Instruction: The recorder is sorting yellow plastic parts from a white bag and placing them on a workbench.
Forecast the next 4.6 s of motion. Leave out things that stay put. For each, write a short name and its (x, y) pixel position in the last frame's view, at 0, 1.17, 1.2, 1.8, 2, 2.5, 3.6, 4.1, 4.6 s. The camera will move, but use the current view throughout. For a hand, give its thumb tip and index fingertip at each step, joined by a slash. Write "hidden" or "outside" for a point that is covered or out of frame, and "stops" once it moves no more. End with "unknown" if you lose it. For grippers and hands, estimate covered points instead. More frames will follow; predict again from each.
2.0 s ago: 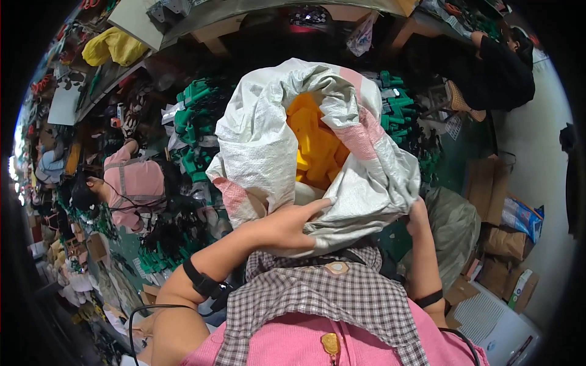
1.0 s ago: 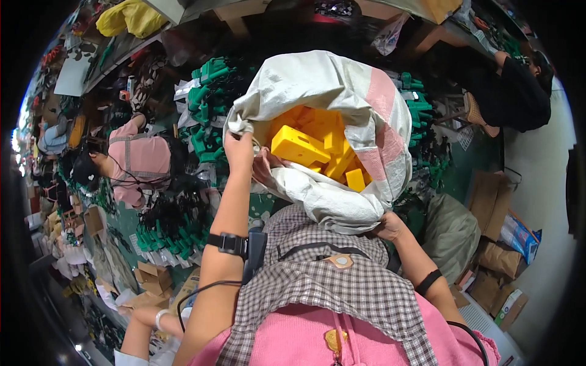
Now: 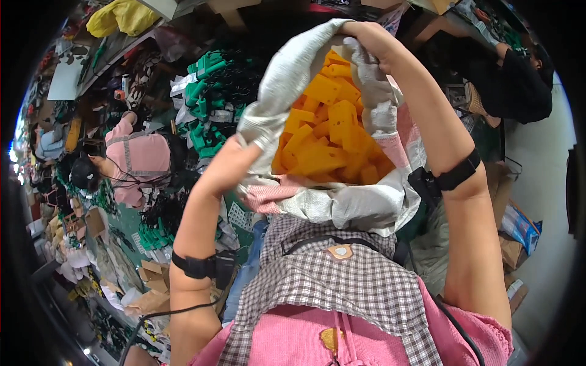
white woven sack with pink stripe: (330, 135) (326, 143) (326, 144) (322, 144) (322, 141) (322, 141) (323, 139) (314, 135) (323, 136)
yellow plastic handle housing: hidden (338, 127) (338, 126) (354, 138) (321, 166) (288, 174) hidden hidden hidden
yellow plastic handle housing: hidden hidden hidden hidden hidden hidden (315, 141) (283, 130) (355, 132)
left hand: (268, 139)/(269, 134) (238, 143)/(260, 131) (238, 144)/(260, 132) (239, 145)/(258, 134) (238, 147)/(257, 136) (239, 152)/(259, 142) (233, 151)/(254, 139) (228, 150)/(245, 139) (231, 148)/(252, 137)
right hand: (340, 33)/(333, 40) (366, 123)/(338, 139) (366, 124)/(335, 140) (368, 146)/(364, 133) (330, 187)/(326, 155) (296, 192)/(288, 163) (318, 121)/(325, 122) (276, 117)/(301, 107) (379, 112)/(358, 115)

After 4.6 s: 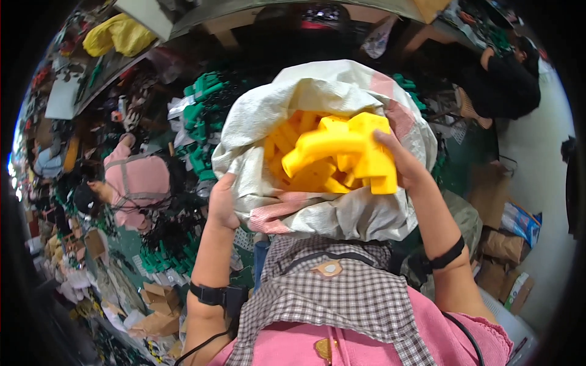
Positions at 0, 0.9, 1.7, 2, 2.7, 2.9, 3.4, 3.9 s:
white woven sack with pink stripe: (325, 154) (331, 157) (330, 148) (324, 142) (315, 138) (322, 128) (338, 104) (329, 78)
yellow plastic handle housing: (355, 148) (352, 159) (386, 160) (383, 152) (397, 153) (395, 154) (390, 139) (400, 134)
left hand: (236, 168)/(256, 157) (245, 166)/(262, 158) (265, 174)/(263, 167) (264, 170)/(247, 158) (231, 144)/(231, 137) (241, 118)/(241, 113) (278, 85)/(272, 89) (259, 45)/(263, 45)
right hand: (377, 128)/(358, 132) (370, 148)/(354, 151) (393, 154)/(392, 153) (376, 147)/(373, 143) (396, 148)/(384, 145) (399, 151)/(385, 150) (401, 142)/(386, 140) (413, 141)/(396, 136)

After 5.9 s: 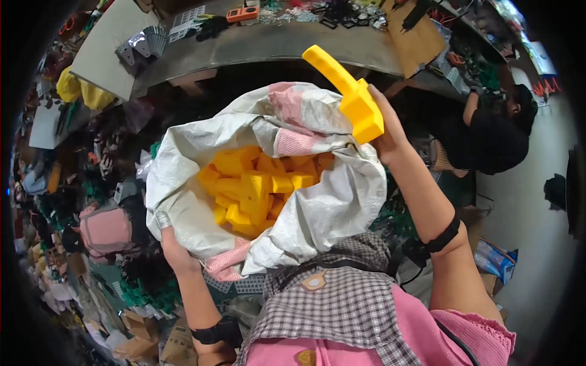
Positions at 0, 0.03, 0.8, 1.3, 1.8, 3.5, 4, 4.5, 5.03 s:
white woven sack with pink stripe: (266, 178) (267, 177) (285, 163) (288, 158) (288, 142) stops
yellow plastic handle housing: (352, 97) (353, 96) (374, 37) (366, 9) stops
yellow plastic handle housing: hidden hidden hidden hidden hidden (216, 137) (254, 343) hidden hidden
yellow plastic handle housing: hidden hidden hidden hidden hidden hidden (306, 98) (335, 117) (319, 116)
left hand: (162, 215)/(176, 201) (163, 214)/(177, 200) (199, 154)/(204, 155) (199, 145)/(204, 143) (182, 160)/(191, 152) (154, 197)/(161, 169) (188, 331)/(168, 341) (305, 131)/(278, 89) (321, 133)/(303, 98)
right hand: (372, 85)/(349, 94) (374, 84)/(351, 94) (383, 32)/(373, 38) (341, 69)/(321, 76) (318, 106)/(300, 95) (289, 104)/(287, 100) (317, 80)/(304, 79) (308, 99)/(305, 127) (293, 105)/(302, 130)

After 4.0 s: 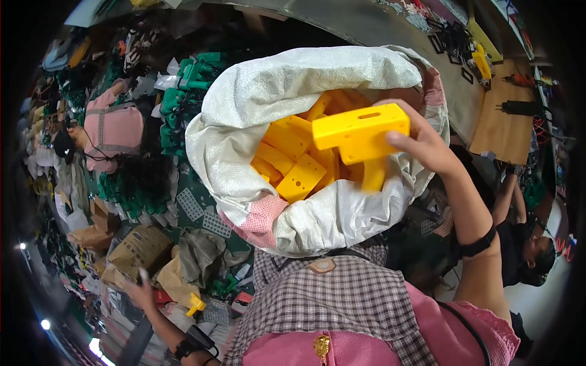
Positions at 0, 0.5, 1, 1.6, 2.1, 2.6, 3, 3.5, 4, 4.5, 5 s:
yellow plastic handle housing: (363, 139) (378, 176) (361, 187) (358, 191) (316, 180) (319, 208) (343, 224) (335, 213) (327, 207) (328, 216) (254, 244)
yellow plastic handle housing: hidden hidden hidden hidden hidden (373, 153) (373, 164) (369, 156) (358, 171) (369, 180) (219, 207)
left hand: (143, 272)/(122, 274) (333, 204)/(335, 129) (347, 222)/(357, 171) (333, 213)/(344, 173) (306, 206)/(299, 164) (301, 225)/(309, 192) (326, 233)/(335, 206) (318, 224)/(328, 200) (311, 222)/(322, 193) (310, 223)/(327, 198) (249, 270)/(228, 239)
right hand: (389, 132)/(374, 110) (363, 137)/(340, 165) (342, 144)/(334, 172) (337, 150)/(333, 180) (404, 168)/(409, 157) (370, 142)/(378, 134) (377, 134)/(367, 163) (378, 133)/(366, 158) (384, 181)/(376, 132) (370, 204)/(371, 161) (368, 147)/(363, 134)

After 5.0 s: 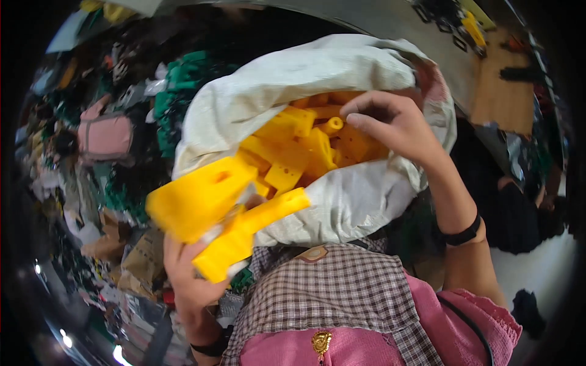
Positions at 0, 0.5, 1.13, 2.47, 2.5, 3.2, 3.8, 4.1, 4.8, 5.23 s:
yellow plastic handle housing: (242, 233) (263, 231) (273, 225) (271, 201) (269, 198) (284, 154) hidden hidden hidden hidden
yellow plastic handle housing: (200, 199) (272, 175) (289, 170) (274, 147) (268, 141) (267, 129) (285, 115) stops
yellow plastic handle housing: hidden hidden hidden hidden hidden (357, 116) (338, 163) (321, 161) (268, 148) (279, 140)
yellow plastic handle housing: hidden hidden hidden hidden hidden hidden hidden hidden (364, 132) (387, 154)
left hand: (240, 260)/(215, 230) (250, 242)/(249, 212) (258, 238)/(260, 205) (258, 221)/(257, 190) (255, 219)/(253, 187) (269, 184)/(246, 145) (334, 194)/(325, 151) (320, 194)/(295, 144) (267, 187)/(217, 145) (266, 174)/(217, 135)
right hand: (351, 123)/(346, 110) (326, 178)/(323, 164) (344, 169)/(346, 169) (350, 140)/(332, 118) (360, 130)/(341, 116) (359, 107)/(369, 103) (381, 145)/(365, 162) (381, 131)/(376, 135) (391, 158)/(382, 140) (411, 149)/(412, 186)

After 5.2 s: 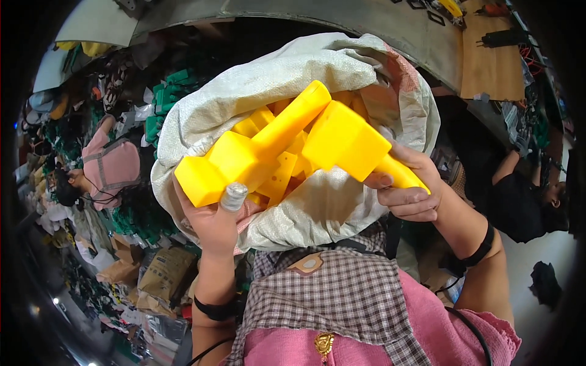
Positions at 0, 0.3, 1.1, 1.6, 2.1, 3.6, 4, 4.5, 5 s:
yellow plastic handle housing: (245, 154) (244, 154) (298, 206) (430, 25) outside hidden hidden hidden hidden
yellow plastic handle housing: (357, 148) (356, 143) (343, 126) hidden hidden hidden hidden hidden hidden
yellow plastic handle housing: hidden hidden hidden hidden hidden (349, 104) (345, 162) (359, 179) (312, 180)
left hand: (236, 189)/(188, 159) (243, 188)/(192, 160) (292, 239)/(275, 181) (284, 193)/(250, 137) (285, 204)/(279, 164) (302, 86)/(291, 80) (291, 196)/(299, 159) (306, 209)/(306, 174) (328, 215)/(329, 198)
right hand: (384, 137)/(388, 178) (386, 137)/(394, 173) (350, 147)/(361, 152) (418, 35)/(416, 46) outside (355, 124)/(366, 93) (366, 184)/(365, 131) (360, 219)/(361, 154) (335, 104)/(349, 78)

